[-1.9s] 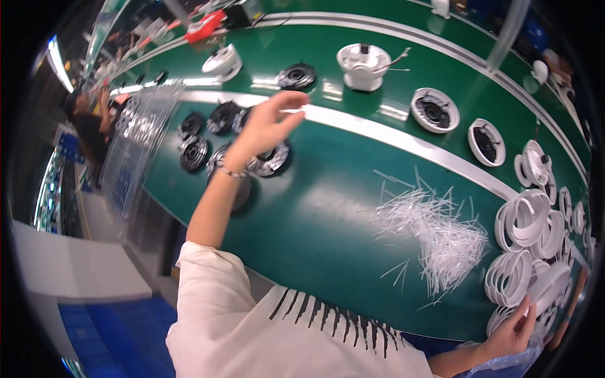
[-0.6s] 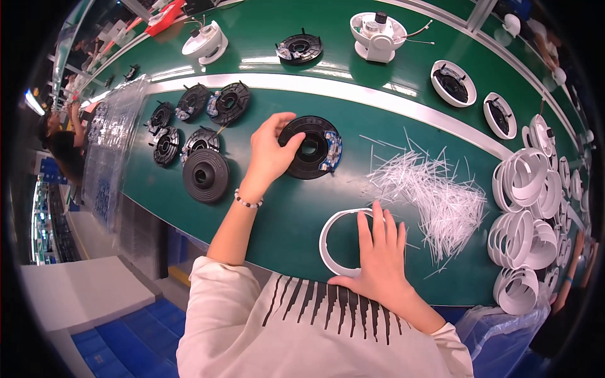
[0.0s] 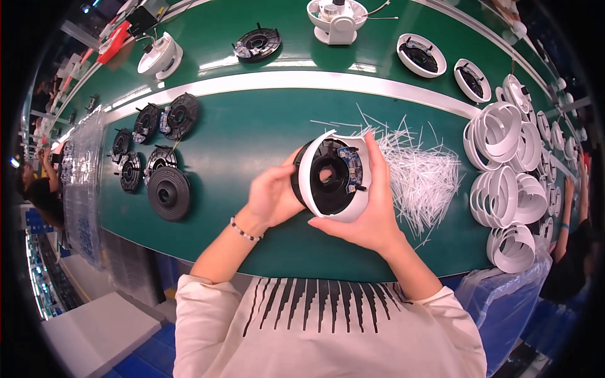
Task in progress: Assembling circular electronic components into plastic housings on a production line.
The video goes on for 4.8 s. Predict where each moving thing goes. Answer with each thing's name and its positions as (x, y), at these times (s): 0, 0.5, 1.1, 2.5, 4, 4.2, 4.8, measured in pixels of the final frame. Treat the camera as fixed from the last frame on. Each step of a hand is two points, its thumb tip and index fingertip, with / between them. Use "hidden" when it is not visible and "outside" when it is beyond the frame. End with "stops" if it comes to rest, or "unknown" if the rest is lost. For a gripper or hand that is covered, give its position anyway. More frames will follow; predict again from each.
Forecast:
black disc with circuit board: (326, 176) (322, 179) (322, 180) (358, 40) stops
white plastic housing ring: (336, 177) (332, 178) (322, 182) (359, 40) stops
black disc with circuit board: (257, 43) (257, 43) (257, 43) (324, 47) (241, 124) (237, 122) (279, 169)
white plastic housing ring: (502, 196) (502, 196) (502, 196) (492, 189) (288, 217) (293, 218) (288, 167)
left hand: (300, 160)/(318, 143) (295, 143)/(335, 147) (286, 155)/(335, 151) (313, 34)/(304, 16) (238, 140)/(224, 117) (238, 139)/(216, 116) (253, 173)/(292, 149)
right hand: (317, 217)/(373, 136) (314, 225)/(360, 133) (318, 226)/(343, 137) (483, 216)/(490, 206) (271, 247)/(274, 207) (293, 255)/(285, 189) (281, 207)/(319, 121)

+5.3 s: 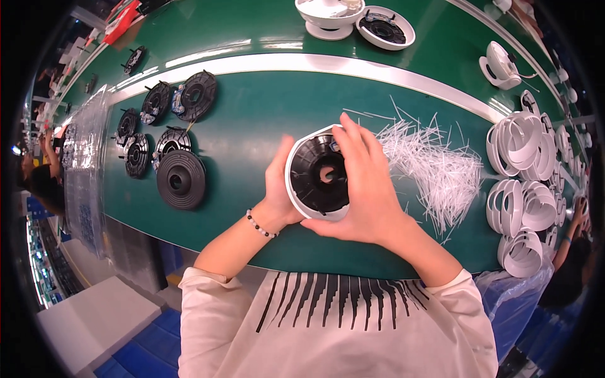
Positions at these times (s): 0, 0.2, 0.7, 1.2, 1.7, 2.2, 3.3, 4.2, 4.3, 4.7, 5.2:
black disc with circuit board: (326, 174) (324, 178) (371, 112) (285, 10) (413, 28) stops
white plastic housing ring: (324, 175) (320, 178) (372, 106) (286, 9) (414, 27) stops
black disc with circuit board: (195, 96) (195, 96) (195, 96) (195, 96) (189, 100) (263, 83) (351, 170) (367, 164) (378, 164) (363, 85) (306, 20)
white plastic housing ring: (510, 207) (510, 207) (510, 207) (506, 206) (375, 213) (346, 221) (364, 169) (371, 165) (381, 165) (361, 83) (307, 19)
left hand: (284, 135)/(335, 136) (271, 131)/(336, 138) (282, 81)/(315, 77) (248, 13)/(251, 14) (192, 94)/(189, 69) (247, 88)/(243, 78) (307, 134)/(356, 138) (320, 156)/(356, 127) (326, 158)/(357, 120) (302, 54)/(330, 58) (284, 13)/(278, 15)
right hand: (317, 216)/(342, 127) (318, 218)/(331, 127) (354, 198)/(406, 126) (503, 230)/(507, 227) (367, 258)/(374, 256) (351, 255)/(337, 189) (339, 219)/(402, 131) (318, 204)/(400, 131) (321, 205)/(408, 134) (463, 199)/(497, 172) (495, 226)/(496, 229)

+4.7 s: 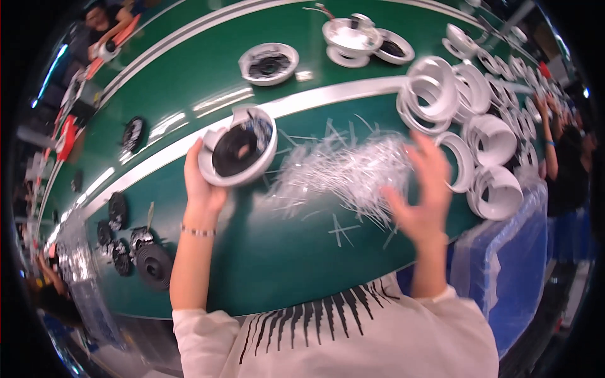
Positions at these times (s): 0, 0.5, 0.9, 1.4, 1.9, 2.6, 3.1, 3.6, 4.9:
black disc with circuit board: (239, 148) (201, 96) (181, 99) stops
white plastic housing ring: (238, 146) (200, 95) (180, 99) stops
black disc with circuit board: (155, 266) (155, 266) (155, 266) (153, 271) (221, 245) (233, 235) (235, 220) (228, 228) (144, 127)
white plastic housing ring: (455, 162) (453, 170) (335, 231) (281, 276) (276, 276) (255, 238) (231, 221) (223, 232) (146, 124)
left hand: (201, 135)/(227, 124) (187, 93)/(185, 94) (136, 229)/(117, 213) (160, 275)/(135, 266) (222, 277)/(216, 270) (227, 224)/(213, 202) (198, 220)/(234, 196) (194, 204)/(234, 186) (130, 130)/(139, 125)
right hand: (390, 191)/(412, 150) (455, 191)/(458, 193) (334, 268)/(354, 269) (284, 313)/(295, 312) (282, 314)/(264, 287) (274, 283)/(272, 191) (244, 260)/(263, 167) (244, 267)/(240, 177) (436, 205)/(441, 190)

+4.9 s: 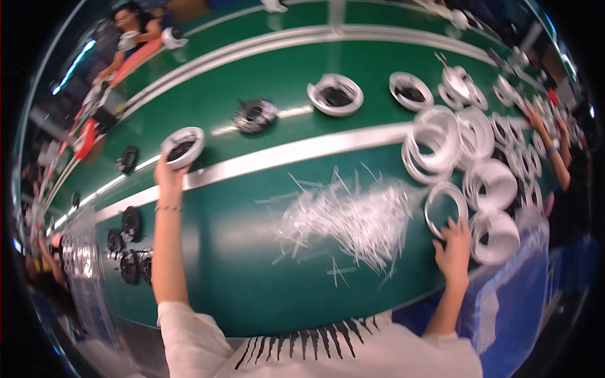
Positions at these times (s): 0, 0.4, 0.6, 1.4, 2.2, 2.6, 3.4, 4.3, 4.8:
black disc with circuit board: (181, 150) (335, 106) stops
white plastic housing ring: (182, 148) (335, 105) stops
black disc with circuit board: (254, 115) (254, 115) (284, 116) (300, 155) (320, 207) (318, 202) (324, 211) (313, 204) (333, 207)
white plastic housing ring: (445, 209) (460, 234) (439, 242) (433, 218) (328, 197) (323, 205) (336, 203) (312, 205) (334, 207)
left hand: (165, 150)/(173, 146) (224, 115)/(207, 98) (282, 99)/(269, 83) (278, 143)/(277, 132) (300, 174)/(337, 177) (298, 165)/(334, 171) (313, 180)/(327, 186) (279, 160)/(334, 171) (306, 176)/(343, 174)
right hand: (439, 242)/(444, 229) (442, 237)/(447, 243) (417, 242)/(424, 245) (410, 252)/(458, 192) (319, 222)/(363, 166) (315, 234)/(353, 168) (338, 231)/(365, 161) (306, 236)/(351, 165) (314, 244)/(361, 173)

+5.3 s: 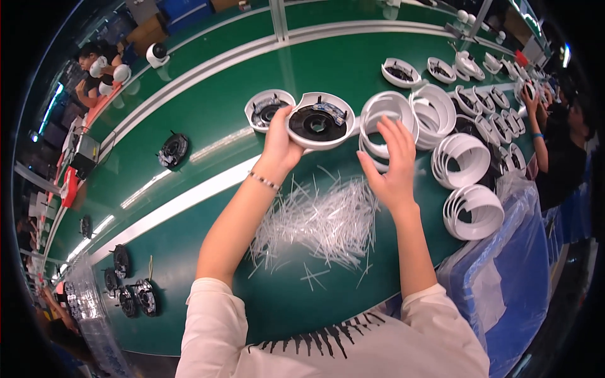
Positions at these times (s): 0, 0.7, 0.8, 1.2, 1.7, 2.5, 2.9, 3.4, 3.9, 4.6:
black disc with circuit board: (319, 122) (327, 99) stops
white plastic housing ring: (320, 121) (328, 98) stops
black disc with circuit board: (173, 149) (173, 149) (173, 149) (171, 166) (161, 191) (103, 240) (98, 247) (145, 246) (140, 230) (162, 237)
white plastic housing ring: (389, 123) (400, 136) (355, 156) (256, 295) (240, 288) (212, 276) (213, 260) (213, 196) (188, 204) (175, 231)
left hand: (294, 103)/(310, 103) (241, 89)/(233, 81) (209, 115)/(201, 107) (204, 139)/(188, 138) (185, 161)/(182, 163) (154, 177)/(154, 176) (166, 175)/(159, 175) (192, 193)/(222, 171) (177, 187)/(214, 170) (173, 195)/(219, 181)
right hand: (361, 159)/(382, 127) (383, 170)/(383, 164) (347, 212)/(346, 209) (291, 314)/(284, 310) (273, 314)/(231, 283) (237, 294)/(209, 244) (247, 270)/(216, 215) (231, 211)/(242, 144) (215, 224)/(225, 156) (225, 249)/(213, 174)

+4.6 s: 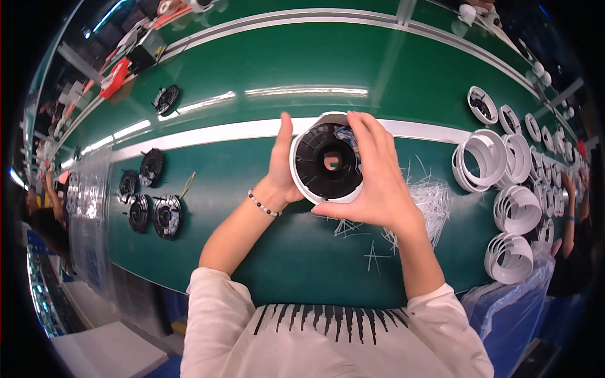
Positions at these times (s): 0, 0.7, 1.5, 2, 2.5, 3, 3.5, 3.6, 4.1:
black disc with circuit board: (330, 162) (361, 84) (301, 111) stops
white plastic housing ring: (330, 160) (370, 83) (302, 110) stops
black disc with circuit board: (167, 215) (167, 215) (167, 216) (177, 200) (290, 203) (324, 211) (330, 223) (336, 222) (376, 113)
white plastic housing ring: (483, 158) (484, 153) (334, 252) (307, 280) (320, 211) (335, 213) (329, 223) (335, 221) (375, 111)
left hand: (283, 113)/(349, 124) (319, 74)/(335, 76) (165, 212)/(152, 198) (175, 199)/(166, 196) (299, 216)/(282, 181) (302, 173)/(339, 176) (286, 166)/(350, 179) (295, 174)/(349, 181) (314, 89)/(330, 90)
right hand: (325, 202)/(359, 113) (492, 143)/(495, 125) (370, 215)/(364, 207) (325, 299)/(290, 258) (316, 242)/(358, 167) (320, 249)/(370, 166) (331, 258)/(343, 173) (330, 255)/(349, 170) (433, 150)/(464, 117)

